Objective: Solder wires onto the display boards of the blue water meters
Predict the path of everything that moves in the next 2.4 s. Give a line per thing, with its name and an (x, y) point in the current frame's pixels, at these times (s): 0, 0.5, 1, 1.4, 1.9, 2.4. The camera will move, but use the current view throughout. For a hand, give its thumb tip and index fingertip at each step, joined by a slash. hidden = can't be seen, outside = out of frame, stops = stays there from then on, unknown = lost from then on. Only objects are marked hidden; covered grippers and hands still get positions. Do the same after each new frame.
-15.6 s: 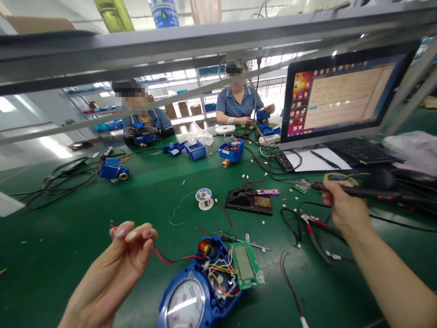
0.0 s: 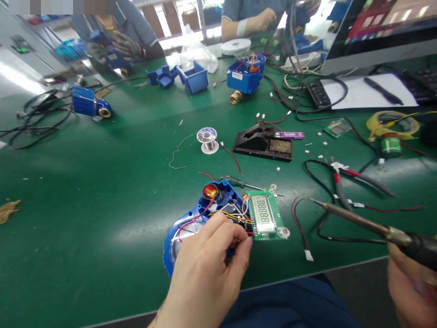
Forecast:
black and red soldering iron: hidden hidden (373, 90) (318, 110) stops
open blue water meter: (201, 223) (201, 223) (206, 236) (207, 235) (204, 226) (202, 226)
green LCD display board: (265, 215) (265, 215) (265, 215) (264, 213) (261, 219) (247, 180)
long red and black wire lead: (191, 221) (193, 223) (191, 237) (192, 237) (186, 230) (186, 217)
left hand: (244, 238)/(246, 249) (213, 253)/(218, 254) (212, 264)/(171, 241) (214, 255)/(179, 236) (205, 251)/(172, 218) (195, 257)/(170, 205)

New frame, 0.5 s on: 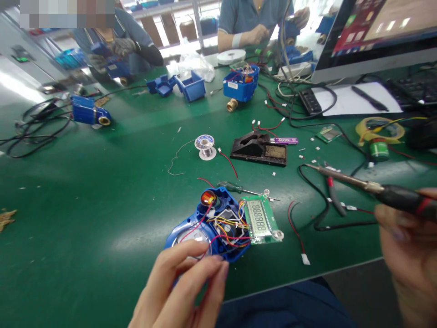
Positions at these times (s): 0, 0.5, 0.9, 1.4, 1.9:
black and red soldering iron: hidden (352, 106) (306, 122) stops
open blue water meter: (208, 230) (204, 245) (205, 244) (202, 235) (200, 235)
green LCD display board: (261, 220) (261, 220) (259, 220) (256, 226) (242, 188)
long red and black wire lead: (191, 232) (189, 246) (190, 245) (184, 239) (184, 225)
left hand: (210, 261)/(215, 262) (210, 273)/(169, 250) (212, 264)/(177, 245) (202, 260)/(170, 227) (193, 266)/(168, 214)

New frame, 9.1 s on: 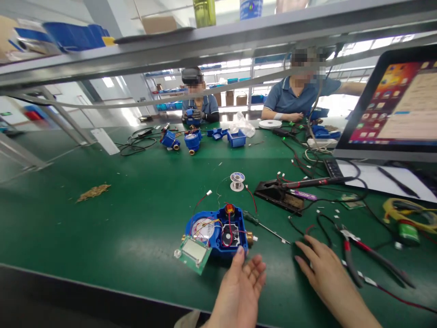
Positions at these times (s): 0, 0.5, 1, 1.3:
green LCD display board: (193, 252) (195, 251) (243, 250) (250, 240)
long red and black wire lead: (198, 208) (198, 208) (198, 239) (208, 245)
left hand: (240, 249)/(250, 253) (160, 237)/(168, 233) (178, 285)/(193, 281) (200, 217)/(202, 206)
right hand: (297, 253)/(295, 241) (181, 306)/(185, 274) (237, 250)/(235, 269) (247, 234)/(248, 254)

